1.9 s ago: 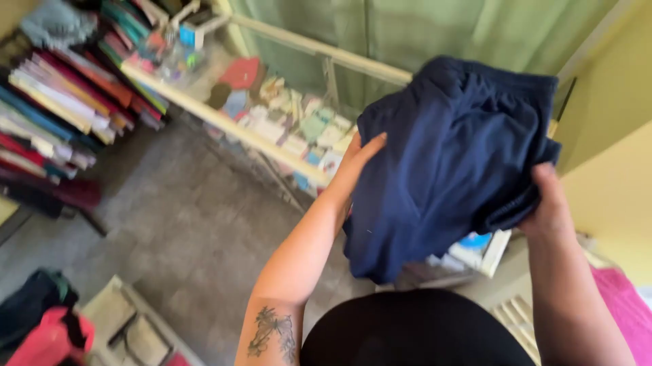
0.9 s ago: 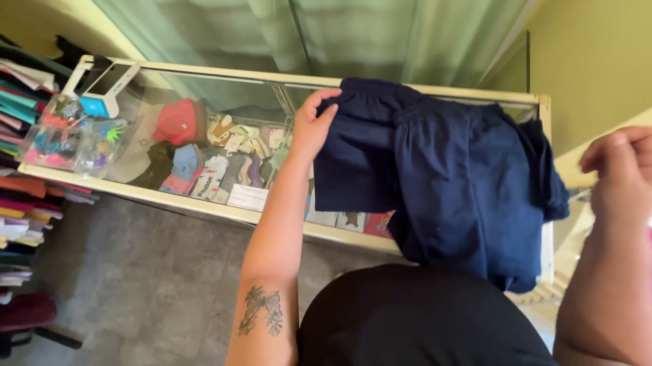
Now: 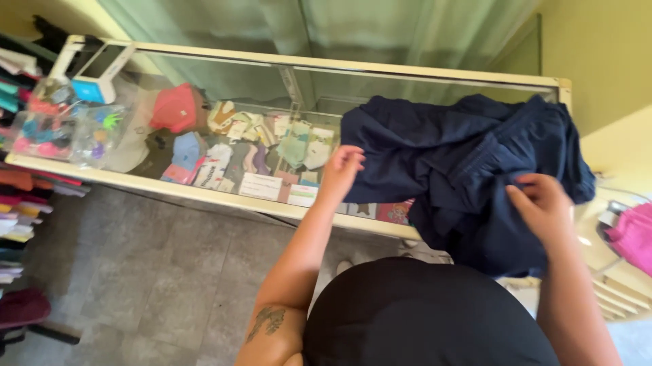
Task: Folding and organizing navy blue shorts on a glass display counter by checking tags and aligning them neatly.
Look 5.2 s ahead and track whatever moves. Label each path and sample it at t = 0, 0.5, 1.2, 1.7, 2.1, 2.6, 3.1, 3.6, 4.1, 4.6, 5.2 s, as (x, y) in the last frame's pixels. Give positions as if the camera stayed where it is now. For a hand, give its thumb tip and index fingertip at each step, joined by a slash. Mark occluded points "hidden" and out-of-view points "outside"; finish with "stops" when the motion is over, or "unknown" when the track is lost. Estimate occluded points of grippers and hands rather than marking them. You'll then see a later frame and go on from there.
navy blue shorts: (489, 193) (475, 204) outside (416, 144) (415, 140) (406, 134) (411, 132) (411, 130) (413, 125) (413, 141) (409, 162)
left hand: (357, 154)/(360, 152) (433, 219)/(448, 188) (310, 11)/outside (381, 221)/(376, 214) (402, 208)/(404, 190) (399, 177)/(402, 158) (392, 166)/(400, 155) (404, 164)/(405, 149) (416, 160)/(409, 155) (421, 162)/(417, 161) (417, 168)/(419, 171)
right hand: (510, 190)/(519, 181) (496, 190)/(493, 173) outside (490, 225)/(492, 220) (444, 198)/(444, 185) (451, 175)/(443, 164) (473, 157)/(454, 151) (450, 156)/(441, 141) (449, 156)/(440, 141) (434, 168)/(432, 150) (430, 177)/(432, 170)

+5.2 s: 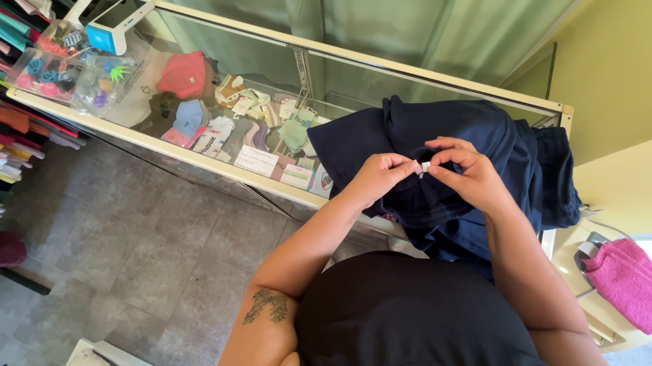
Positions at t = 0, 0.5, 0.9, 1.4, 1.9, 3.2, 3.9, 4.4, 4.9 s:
left hand: (418, 163)/(420, 167) (415, 163)/(419, 167) (416, 164)/(420, 169) (418, 161)/(421, 167) (422, 167)/(424, 169) (429, 156)/(440, 173) (447, 177)/(448, 172) (451, 177)/(450, 178) (450, 180)/(450, 177)
right hand: (430, 173)/(432, 166) (425, 175)/(430, 170) (427, 173)/(430, 169) (428, 170)/(431, 167) (433, 169)/(434, 165) (435, 173)/(442, 164) (450, 173)/(455, 170) (458, 170)/(460, 173) (453, 174)/(458, 173)

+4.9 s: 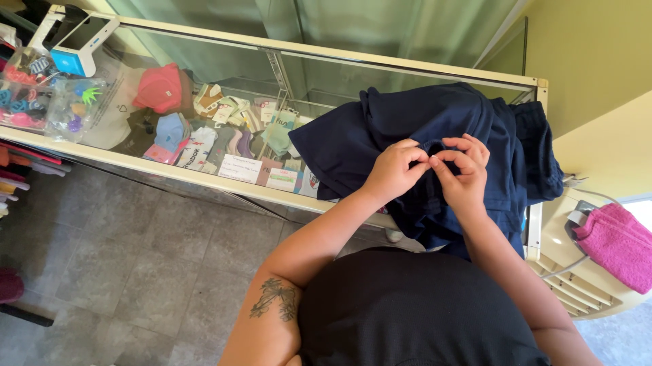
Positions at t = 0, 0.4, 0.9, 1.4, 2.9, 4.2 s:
left hand: (430, 166)/(429, 163) (411, 170)/(411, 157) (363, 208)/(362, 205) (367, 202)/(346, 189) (341, 142)/(355, 122) (359, 175)/(366, 152)
right hand: (431, 159)/(436, 159) (433, 200)/(438, 163) (449, 217)/(432, 183) (440, 192)/(446, 166) (444, 143)/(435, 118) (398, 180)/(400, 177)

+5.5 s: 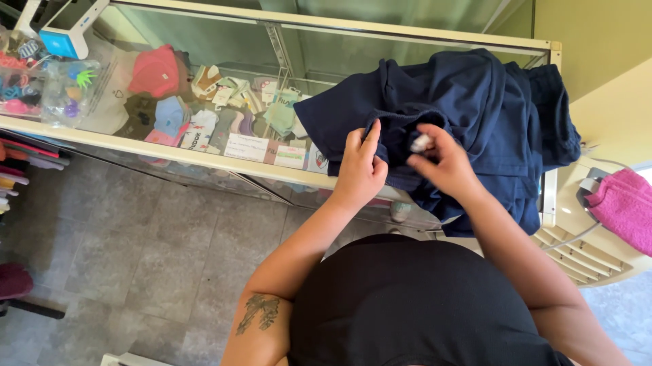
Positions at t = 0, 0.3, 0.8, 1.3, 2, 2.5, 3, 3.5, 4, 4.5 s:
navy blue shorts: (402, 114) (416, 101) (396, 59) (319, 122) (121, 135) (205, 91) (149, 57) (153, 67) (151, 62) (189, 76)
left hand: (374, 158)/(378, 120) (333, 111)/(349, 118) (251, 14)/(216, 19) (127, 114)/(106, 63) (123, 168)/(12, 90) (164, 188)/(170, 162) (97, 110)/(85, 103) (137, 130)/(128, 112) (121, 98)/(118, 95) (193, 10)/outside
right hand: (410, 160)/(421, 126) (478, 119)/(493, 79) outside outside (100, 88)/(91, 28) outside outside (193, 104)/(211, 97) (206, 89)/(221, 89) (205, 120)/(218, 90)

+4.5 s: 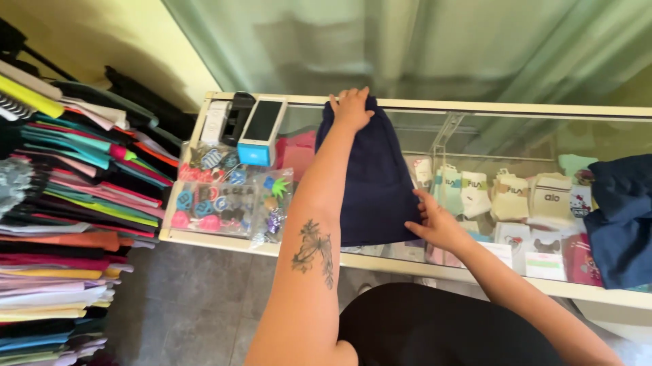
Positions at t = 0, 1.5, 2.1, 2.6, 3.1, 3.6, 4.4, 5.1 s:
left hand: (372, 112)/(367, 89) (384, 212)/(375, 177) (547, 229)/(537, 213) outside outside outside outside outside
right hand: (407, 228)/(414, 193) (478, 290)/(487, 266) outside outside outside outside outside outside

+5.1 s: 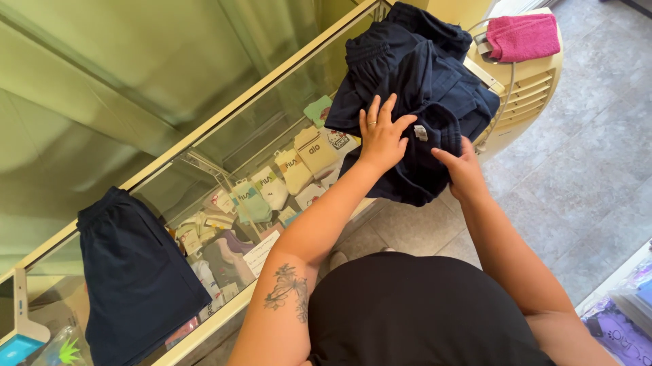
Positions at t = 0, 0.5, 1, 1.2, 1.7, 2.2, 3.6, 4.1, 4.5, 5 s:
left hand: (404, 142)/(412, 119) (425, 154)/(426, 152) (419, 145)/(419, 144) (421, 140)/(422, 141) (420, 152)/(415, 143) (418, 154)/(412, 142) (417, 155)/(413, 139) (417, 150)/(414, 139) (411, 141)/(413, 137) (404, 132)/(414, 141)
right hand: (428, 147)/(441, 134) (428, 140)/(431, 137) (428, 144)/(437, 135) (424, 140)/(429, 136) (426, 153)/(425, 148) (419, 146)/(422, 139) (423, 150)/(427, 147) (422, 150)/(425, 146) (418, 162)/(421, 148) (416, 164)/(415, 148)

